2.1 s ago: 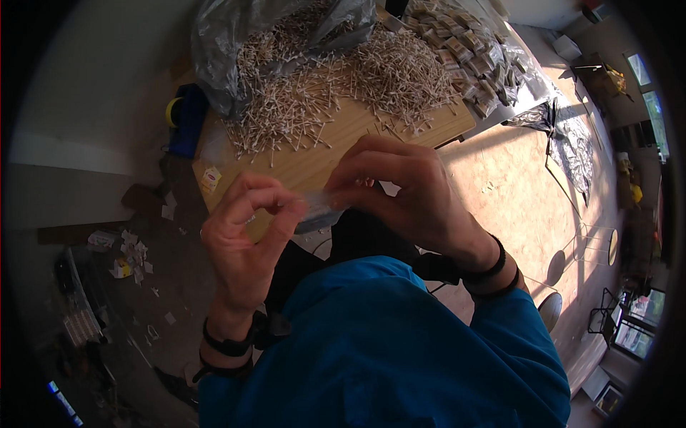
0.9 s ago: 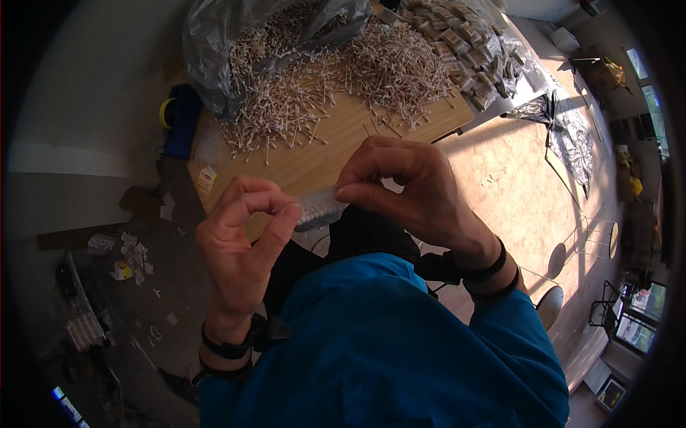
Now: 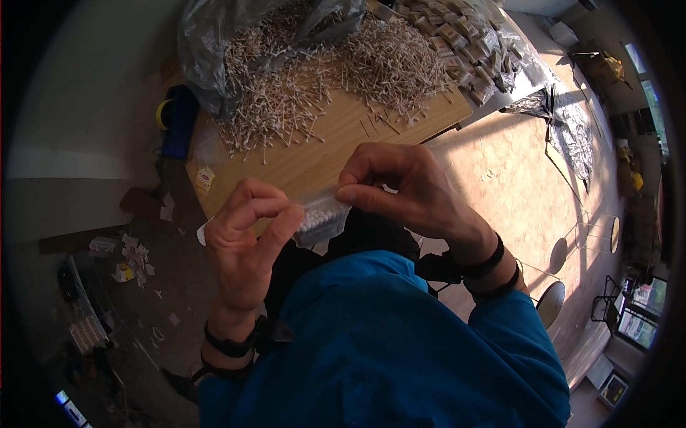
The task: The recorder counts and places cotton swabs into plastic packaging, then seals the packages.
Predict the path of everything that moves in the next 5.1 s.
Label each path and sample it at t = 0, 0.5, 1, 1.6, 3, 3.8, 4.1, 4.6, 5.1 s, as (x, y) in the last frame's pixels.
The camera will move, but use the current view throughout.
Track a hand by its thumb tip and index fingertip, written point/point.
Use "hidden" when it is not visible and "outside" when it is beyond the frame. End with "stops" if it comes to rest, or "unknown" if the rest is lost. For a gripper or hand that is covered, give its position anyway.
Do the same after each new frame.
clear plastic pack of cotton swabs: (320, 219) (328, 225) (331, 231) (331, 227) (329, 219) (306, 162) (298, 181) (294, 199) (293, 208)
left hand: (298, 215)/(296, 211) (306, 219)/(303, 210) (311, 216)/(307, 214) (310, 219)/(309, 217) (309, 221)/(306, 218) (266, 191)/(246, 153) (291, 195)/(267, 169) (292, 215)/(268, 192) (296, 223)/(267, 202)
right hand: (344, 197)/(344, 189) (339, 209)/(342, 201) (338, 209)/(341, 201) (343, 211)/(344, 205) (351, 211)/(352, 205) (340, 164)/(335, 164) (304, 184)/(292, 173) (296, 197)/(283, 188) (291, 204)/(280, 194)

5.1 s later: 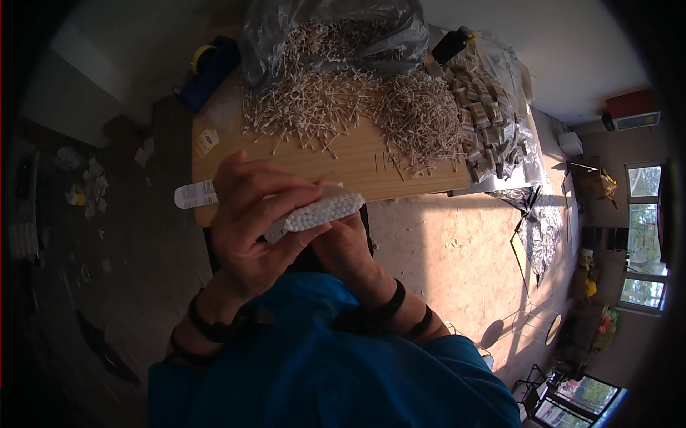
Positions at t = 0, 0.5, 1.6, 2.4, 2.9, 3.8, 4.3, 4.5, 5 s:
clear plastic pack of cotton swabs: (324, 211) (322, 219) (301, 199) (315, 182) (307, 190) stops
left hand: (327, 226)/(314, 195) (323, 233)/(312, 202) (306, 218)/(298, 181) (304, 179)/(306, 173) (303, 193)/(301, 190) (292, 193)/(292, 187) (299, 194)/(298, 189) (298, 197)/(298, 193) (305, 190)/(304, 182)
right hand: (316, 205)/(308, 191) (311, 209)/(307, 197) (323, 199)/(316, 194) (324, 186)/(324, 173) (321, 195)/(315, 189) (312, 196)/(313, 182) (315, 195)/(312, 193) (316, 201)/(312, 198) (317, 191)/(315, 184)

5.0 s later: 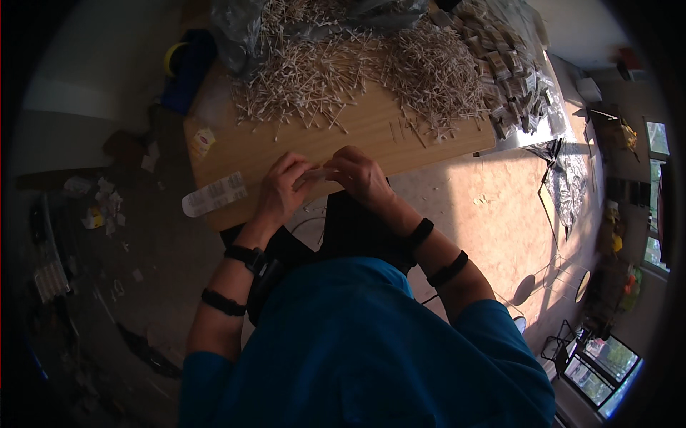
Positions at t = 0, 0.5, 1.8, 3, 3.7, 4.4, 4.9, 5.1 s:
clear plastic pack of cotton swabs: (316, 174) (321, 171) (335, 229) (327, 221) (330, 212) (342, 229) (332, 227) (332, 234)
left hand: (316, 177)/(314, 168) (319, 176)/(316, 173) (337, 260)/(337, 226) (324, 246)/(314, 215) (331, 237)/(319, 206) (337, 240)/(334, 212) (355, 236)/(346, 204) (358, 239)/(358, 214)
right hand: (330, 176)/(327, 169) (333, 176)/(328, 172) (309, 193)/(298, 179) (332, 189)/(315, 181) (327, 195)/(313, 186) unknown

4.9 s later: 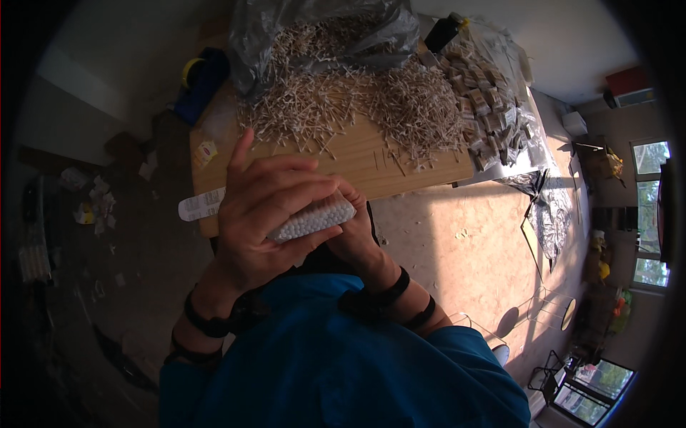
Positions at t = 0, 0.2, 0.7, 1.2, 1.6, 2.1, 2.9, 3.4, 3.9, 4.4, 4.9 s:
clear plastic pack of cotton swabs: (315, 219) (315, 226) (310, 224) (304, 185) (308, 183) (302, 182) (306, 180) (306, 183) (309, 179) (304, 180) (301, 186)
left hand: (334, 224)/(328, 192) (336, 227)/(337, 201) (335, 224)/(336, 197) (292, 192)/(286, 168) (303, 185)/(304, 175) (299, 183)/(298, 179) (300, 183)/(300, 179) (301, 184)/(300, 181) (302, 183)/(301, 178) (299, 182)/(299, 177) (295, 183)/(297, 179)
right hand: (315, 196)/(305, 190) (315, 197)/(306, 197) (308, 204)/(298, 202) (333, 184)/(332, 180) (316, 187)/(317, 181) (313, 186)/(309, 181) (315, 181)/(311, 179) (313, 184)/(313, 178) (314, 183)/(317, 174) (314, 182)/(310, 180) (312, 189)/(308, 182)

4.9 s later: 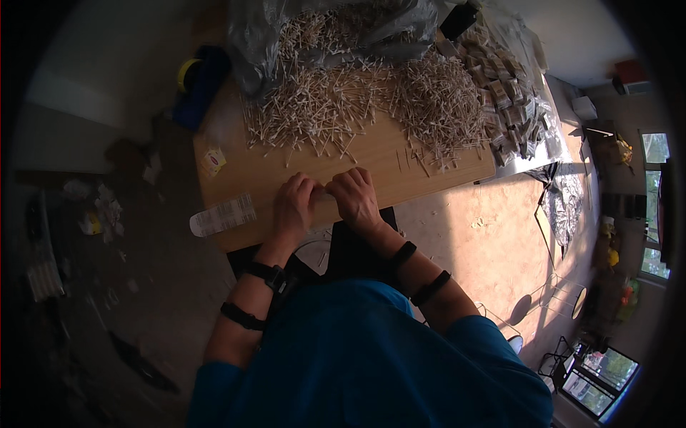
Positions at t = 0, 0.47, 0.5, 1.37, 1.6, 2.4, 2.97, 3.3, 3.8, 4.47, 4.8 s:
clear plastic pack of cotton swabs: (320, 193) (331, 198) (332, 197) (340, 207) (335, 195) (350, 218) (362, 227) (365, 163) (504, 90) hidden hidden
left hand: (314, 189)/(316, 185) (329, 201)/(330, 189) (330, 201)/(331, 190) (338, 210)/(339, 204) (334, 201)/(335, 197) (375, 210)/(374, 181) (385, 222)/(387, 188) (315, 208)/(311, 187) (293, 225)/(294, 217) (228, 141)/(220, 140) (230, 139)/(225, 139)
right hand: (333, 194)/(328, 188) (342, 201)/(337, 194) (341, 201)/(336, 194) (354, 209)/(347, 204) (350, 199)/(344, 195) (342, 202)/(325, 187) (344, 219)/(329, 207) (385, 177)/(374, 178) (523, 88)/(515, 88) (378, 202)/(372, 198) (370, 203)/(364, 200)

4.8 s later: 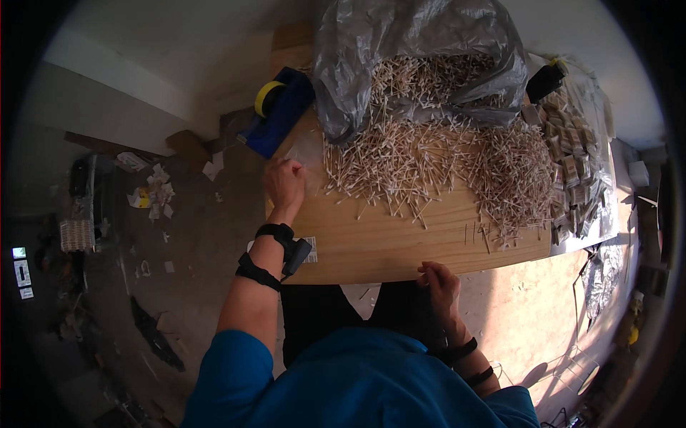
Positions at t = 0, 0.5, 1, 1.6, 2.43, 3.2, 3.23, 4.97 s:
empty small clear plastic bag: (303, 153) (342, 243) (328, 280) (300, 283) (230, 244) (237, 248) (237, 247) hidden
left hand: (304, 170)/(299, 169) (335, 244)/(330, 243) (326, 292)/(320, 278) (294, 287)/(292, 288) (245, 251)/(241, 250) (261, 257)/(256, 254) (263, 256)/(258, 253) (364, 226)/(364, 210)
right hand: (429, 270)/(424, 265) (351, 249)/(353, 232) (331, 281)/(340, 276) (314, 280)/(306, 271) (269, 260)/(268, 237) (270, 229)/(268, 217) (269, 225)/(266, 214) (417, 166)/(418, 159)

